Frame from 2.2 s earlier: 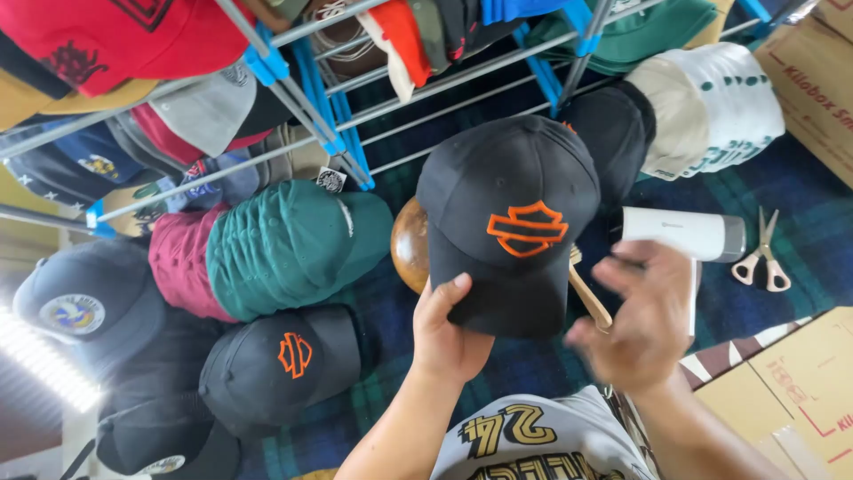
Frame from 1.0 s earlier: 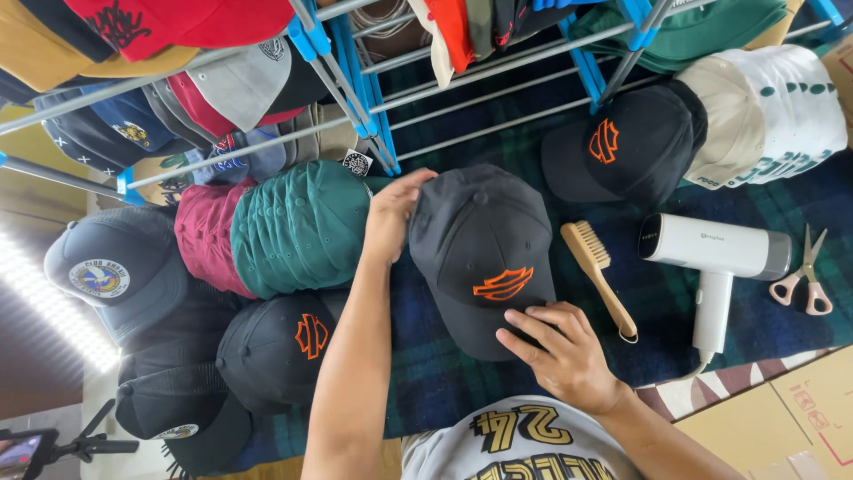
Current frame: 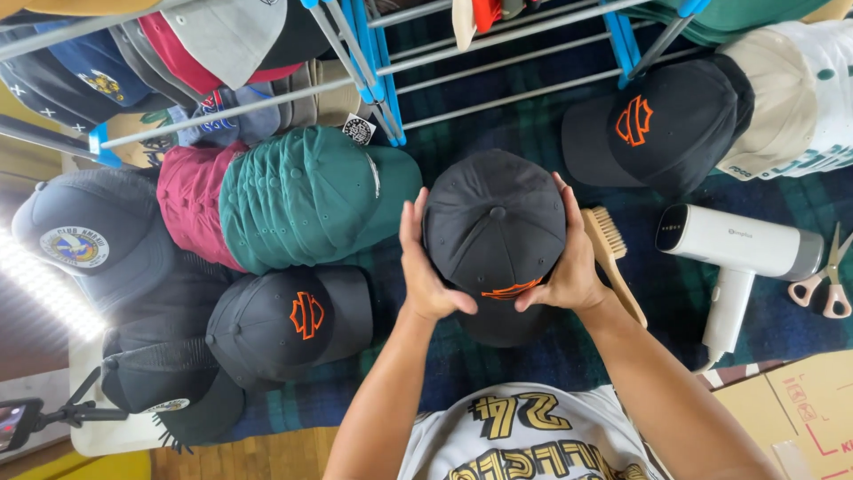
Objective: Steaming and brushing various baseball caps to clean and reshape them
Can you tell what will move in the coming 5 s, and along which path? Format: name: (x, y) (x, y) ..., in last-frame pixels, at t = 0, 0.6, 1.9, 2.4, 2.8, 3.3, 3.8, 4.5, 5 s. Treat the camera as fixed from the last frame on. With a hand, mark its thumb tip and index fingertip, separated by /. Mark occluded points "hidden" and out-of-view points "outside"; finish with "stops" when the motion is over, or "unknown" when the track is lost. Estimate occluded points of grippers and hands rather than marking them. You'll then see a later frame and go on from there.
wooden bristle brush: (614, 264) hidden (597, 213) (551, 184) (577, 195) (572, 180) (505, 144) (472, 140) (449, 181)
left hand: (477, 319)/(404, 199) (429, 183)/(475, 149) (477, 302)/(423, 234) (485, 306)/(419, 231) (477, 312)/(423, 243) (478, 314)/(442, 249) (478, 293)/(437, 226) (472, 292)/(424, 221) (466, 297)/(414, 229)
right hand: (516, 319)/(573, 182) (580, 182)/(496, 142) (614, 241)/(611, 197) (562, 202)/(546, 185) (593, 218)/(586, 184) (587, 205)/(578, 170) (525, 151)/(488, 142) (489, 134)/(465, 143) (494, 174)/(464, 183)

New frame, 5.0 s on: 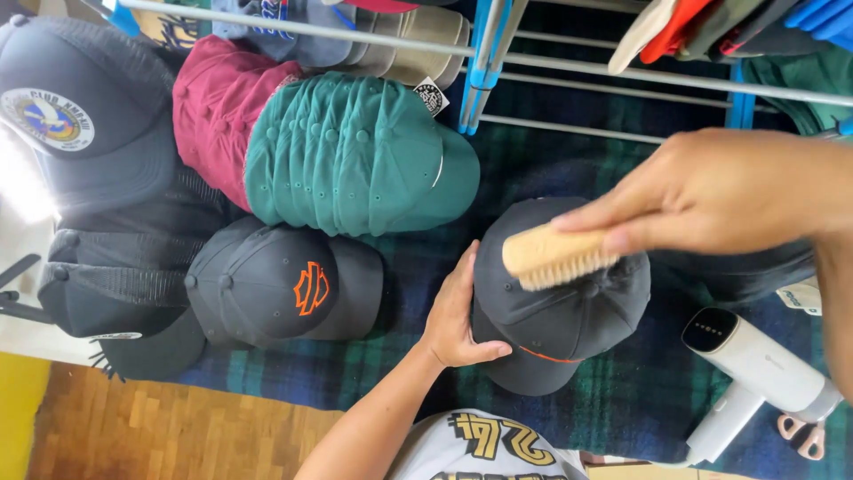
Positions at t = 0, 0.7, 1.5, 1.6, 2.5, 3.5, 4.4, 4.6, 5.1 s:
black baseball cap with orange logo: (557, 300) (557, 296) (555, 294) (556, 296) (543, 284) (528, 279) (546, 286) (548, 283) (552, 281)
wooden bristle brush: (580, 249) (594, 212) (653, 261) (659, 266) (588, 384) (617, 323) (523, 419) (596, 386) (507, 361)
left hand: (506, 348)/(474, 252) (506, 348)/(472, 252) (511, 353)/(473, 250) (511, 353)/(475, 253) (513, 355)/(469, 249) (503, 345)/(488, 269) (497, 329)/(476, 253) (495, 330)/(473, 256) (452, 293)/(475, 253)
right hand: (612, 246)/(562, 233) (627, 204)/(574, 182) (654, 265)/(649, 239) (670, 286)/(680, 257) (587, 405)/(588, 377) (622, 341)/(639, 313) (533, 433)/(523, 427) (605, 391)/(609, 397) (523, 394)/(495, 356)

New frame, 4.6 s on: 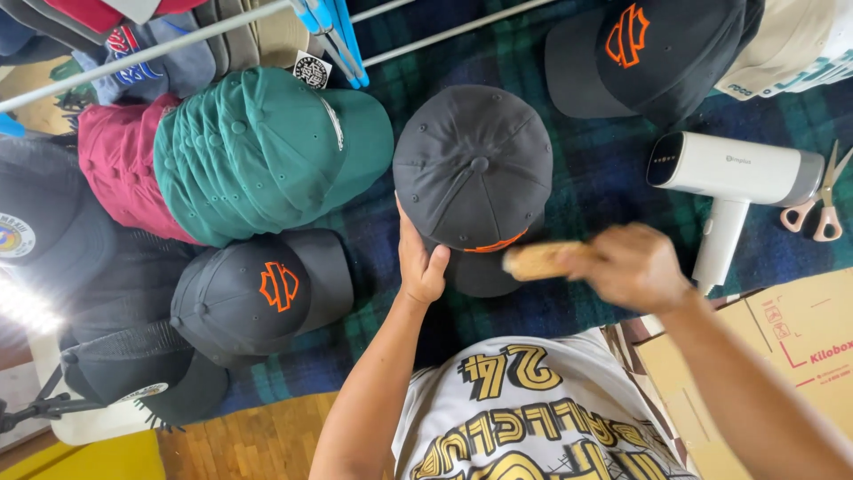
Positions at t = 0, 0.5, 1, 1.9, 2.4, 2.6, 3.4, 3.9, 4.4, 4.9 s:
black baseball cap with orange logo: (473, 185) (478, 182) (482, 185) (479, 184) (477, 184) (477, 187) (477, 187) (474, 182) (478, 207) (477, 224)
wooden bristle brush: (560, 260) (456, 271) (533, 285) (533, 312) (601, 223) (564, 245) (489, 256) (428, 265) (376, 145) hidden
left hand: (442, 249)/(396, 192) (392, 234)/(400, 189) (366, 230)/(406, 191) (372, 231)/(404, 193) (377, 229)/(405, 191) (382, 229)/(406, 191) (454, 262)/(396, 192) (451, 277)/(393, 193) (459, 278)/(390, 195) (464, 277)/(400, 192)
right hand: (568, 260)/(577, 264) (483, 293)/(444, 271) (574, 304)/(533, 287) (571, 322)/(527, 308) (618, 243)/(616, 209) (578, 252)/(577, 219) (538, 279)/(481, 258) (457, 295)/(414, 269) (390, 138)/(396, 151) (364, 152)/(388, 156)

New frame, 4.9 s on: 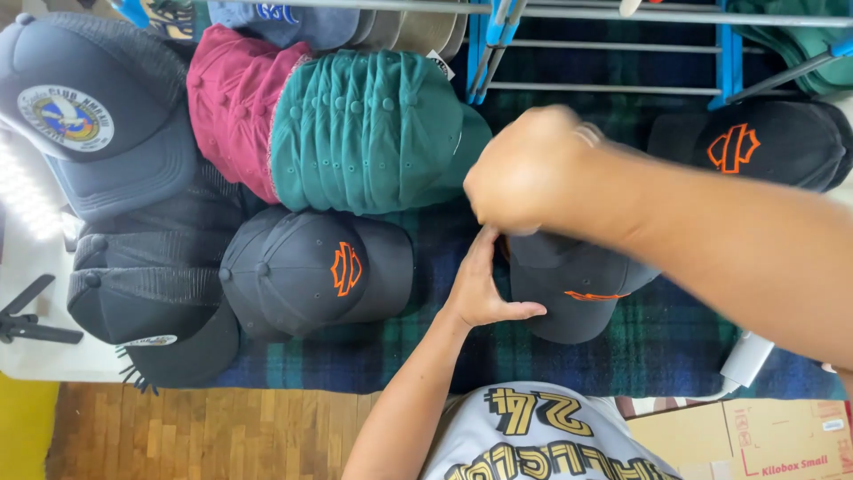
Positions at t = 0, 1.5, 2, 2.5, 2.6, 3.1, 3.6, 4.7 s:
black baseball cap with orange logo: (576, 267) (564, 239) (548, 238) (546, 239) (545, 239) (550, 239) (552, 237) (587, 239)
wooden bristle brush: hidden outside outside outside outside outside (818, 330) (724, 311)
white handheld garment steamer: (746, 357) (746, 357) (746, 357) (746, 357) (746, 357) (746, 357) (746, 357) outside
left hand: (545, 312)/(503, 213) (539, 309)/(502, 212) (526, 305)/(500, 223) (523, 306)/(503, 230) (522, 306)/(503, 232) (528, 306)/(503, 226) (531, 304)/(508, 230) (560, 305)/(522, 222)
right hand: (547, 170)/(554, 181) (686, 274)/(703, 243) (715, 284)/(738, 242) (745, 276)/(768, 234) (708, 262)/(733, 219) (659, 317)/(671, 283) (648, 320)/(652, 296) (761, 361)/(760, 344)

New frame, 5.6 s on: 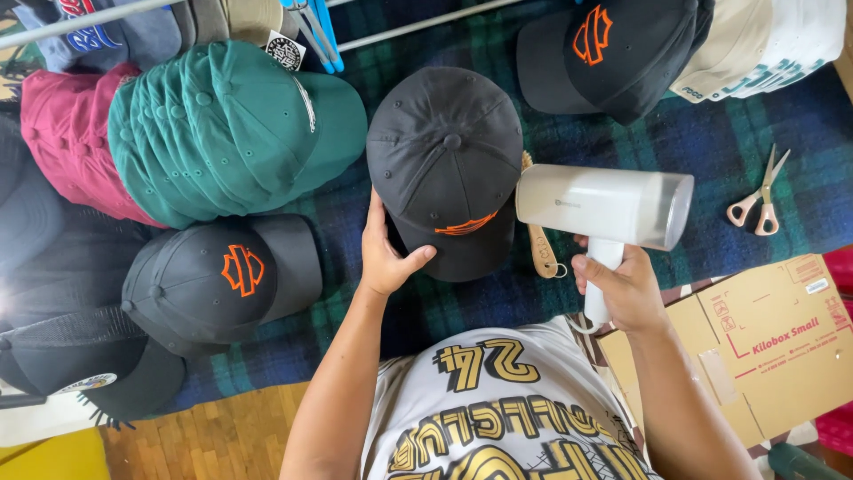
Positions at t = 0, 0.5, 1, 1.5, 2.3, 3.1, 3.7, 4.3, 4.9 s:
white handheld garment steamer: (604, 213) (570, 269) (572, 260) (570, 272) (361, 297) (576, 257) (597, 257) (546, 176) (609, 115)
left hand: (437, 248)/(372, 172) (437, 248)/(371, 173) (413, 233)/(373, 177) (381, 225)/(376, 181) (302, 207)/(363, 173) (396, 231)/(375, 177) (351, 150)/(382, 97) (342, 148)/(378, 101) (345, 149)/(379, 104)
right hand: (575, 256)/(579, 251) (552, 309)/(557, 297) (566, 298)/(575, 272) (564, 319)/(562, 298) (408, 340)/(412, 299) (564, 294)/(560, 281) (558, 270)/(557, 246) (534, 252)/(554, 235) (625, 132)/(592, 164)

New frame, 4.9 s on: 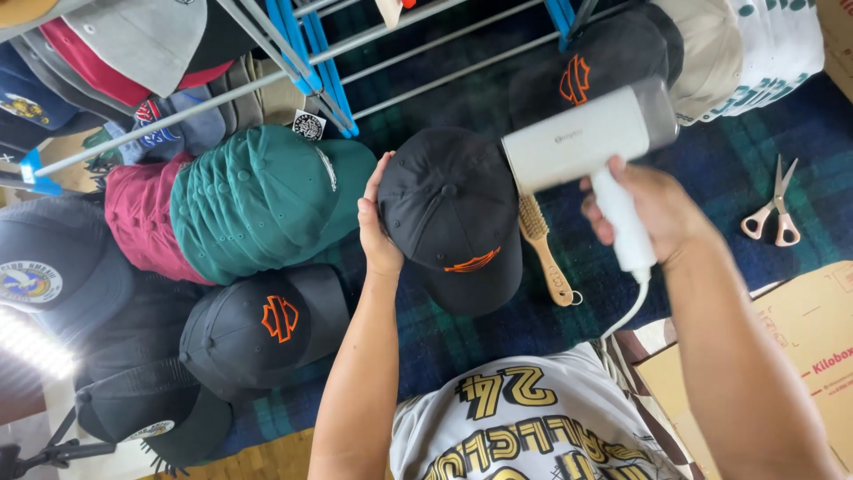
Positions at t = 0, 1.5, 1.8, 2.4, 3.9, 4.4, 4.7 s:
black baseball cap with orange logo: (452, 219) (438, 187) (433, 181) (432, 185) (397, 219) (391, 238) (391, 238)
white handheld garment steamer: (592, 147) (500, 62) (538, 76) (541, 77) (314, 138) (293, 169) (287, 237)
left hand: (361, 201)/(388, 159) (365, 200)/(386, 160) (367, 198)/(388, 160) (367, 199)/(386, 161) (435, 277)/(380, 208) (380, 259)/(389, 213) (379, 244)/(385, 242)
right hand: (612, 159)/(588, 190) (525, 90)/(530, 94) (553, 73)/(552, 111) (564, 74)/(559, 111) (345, 162)/(418, 128) (328, 195)/(394, 160) (308, 250)/(355, 222)

